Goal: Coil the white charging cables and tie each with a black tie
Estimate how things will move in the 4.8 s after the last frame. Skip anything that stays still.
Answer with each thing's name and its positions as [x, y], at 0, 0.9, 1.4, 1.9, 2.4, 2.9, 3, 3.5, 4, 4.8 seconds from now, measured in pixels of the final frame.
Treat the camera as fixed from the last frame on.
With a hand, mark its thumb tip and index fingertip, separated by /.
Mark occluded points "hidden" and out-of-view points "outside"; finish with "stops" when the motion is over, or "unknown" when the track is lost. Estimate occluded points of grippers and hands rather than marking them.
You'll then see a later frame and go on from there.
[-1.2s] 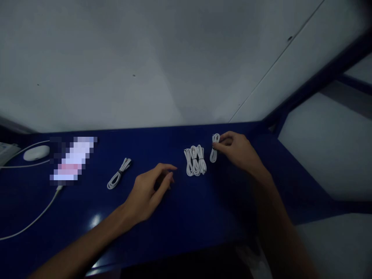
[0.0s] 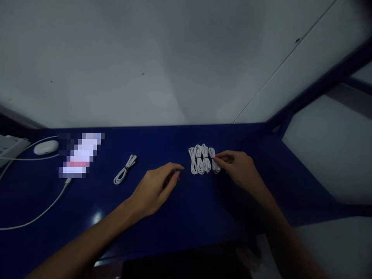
coiled white charging cable: [126, 169] [131, 161] [171, 158] [173, 164] stops
black twist tie: [127, 167] hidden hidden [173, 163] [176, 167] [174, 167] [175, 165] [174, 168] [175, 163] [177, 165]
left hand: [178, 176]/[185, 170] [140, 163]/[123, 166] [173, 162]/[172, 163] [172, 159]/[182, 161] [176, 163]/[178, 155] [175, 160]/[175, 159] [174, 160]/[175, 159] [176, 161]/[172, 161] [175, 160]/[179, 150] [176, 163]/[175, 152]
right hand: [214, 158]/[214, 159] [216, 149]/[215, 151] [178, 160]/[178, 168] [179, 166]/[177, 165] [176, 170]/[174, 167] [176, 168]/[178, 170] [177, 167]/[178, 169] [177, 170]/[176, 172] [179, 163]/[181, 169] [180, 165]/[181, 172]

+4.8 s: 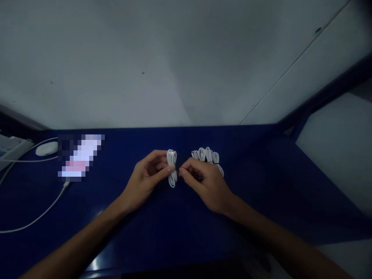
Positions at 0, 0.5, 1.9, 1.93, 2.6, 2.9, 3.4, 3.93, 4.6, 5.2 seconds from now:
coiled white charging cable: [172, 168] [173, 171] [175, 174] [175, 174] [178, 173] [173, 164] [174, 165] [173, 171] stops
left hand: [175, 169]/[175, 156] [174, 167]/[182, 165] [176, 169]/[182, 167] [176, 169]/[182, 167] [172, 174]/[181, 166] [175, 169]/[174, 159] [177, 171]/[177, 162] stops
right hand: [180, 171]/[182, 179] [185, 172]/[174, 170] [187, 170]/[179, 169] [187, 170]/[179, 169] [180, 171]/[178, 174] [184, 170]/[178, 169] [184, 167]/[180, 171] [182, 172]/[182, 178] [184, 173]/[177, 172] [181, 174]/[181, 182]

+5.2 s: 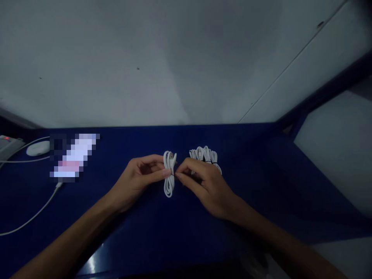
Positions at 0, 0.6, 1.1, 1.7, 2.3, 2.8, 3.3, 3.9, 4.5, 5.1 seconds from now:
coiled white charging cable: [169, 174] [171, 177] [163, 171] [153, 163] [143, 161] [148, 162] [154, 167] [151, 168] [157, 168] [170, 178]
black twist tie: [174, 174] [176, 180] [178, 172] [181, 170] hidden hidden hidden hidden hidden hidden
left hand: [172, 172]/[175, 162] [174, 179]/[178, 166] [166, 171]/[169, 163] [159, 158]/[164, 155] [164, 158]/[163, 162] [166, 162]/[163, 168] [169, 167]/[167, 159] [154, 154]/[167, 152] [163, 159]/[167, 148] [170, 166]/[180, 157]
right hand: [178, 175]/[178, 183] [178, 179]/[182, 186] [184, 168]/[191, 179] [185, 165]/[186, 174] [174, 172]/[176, 183] [178, 174]/[182, 183] [179, 173]/[183, 182] [168, 192]/[175, 190] [173, 184]/[175, 189] [175, 175]/[177, 176]

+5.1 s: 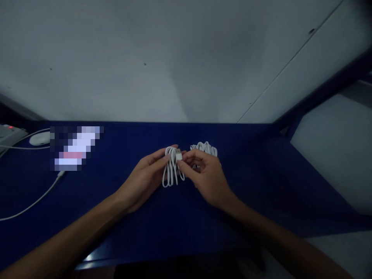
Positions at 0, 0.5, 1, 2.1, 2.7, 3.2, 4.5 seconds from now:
coiled white charging cable: [172, 166] [175, 168] [172, 164] [179, 168] [178, 166] [177, 164] [177, 171]
left hand: [173, 154]/[183, 147] [176, 160]/[181, 150] [171, 158]/[168, 141] [173, 156]/[179, 158] [175, 158]/[175, 159] [174, 156]/[172, 158] [177, 163]/[180, 161]
right hand: [177, 163]/[179, 164] [179, 166]/[177, 160] [180, 160]/[174, 161] [182, 158]/[176, 161] [182, 156]/[176, 161] [182, 156]/[175, 158] [179, 163]/[180, 172]

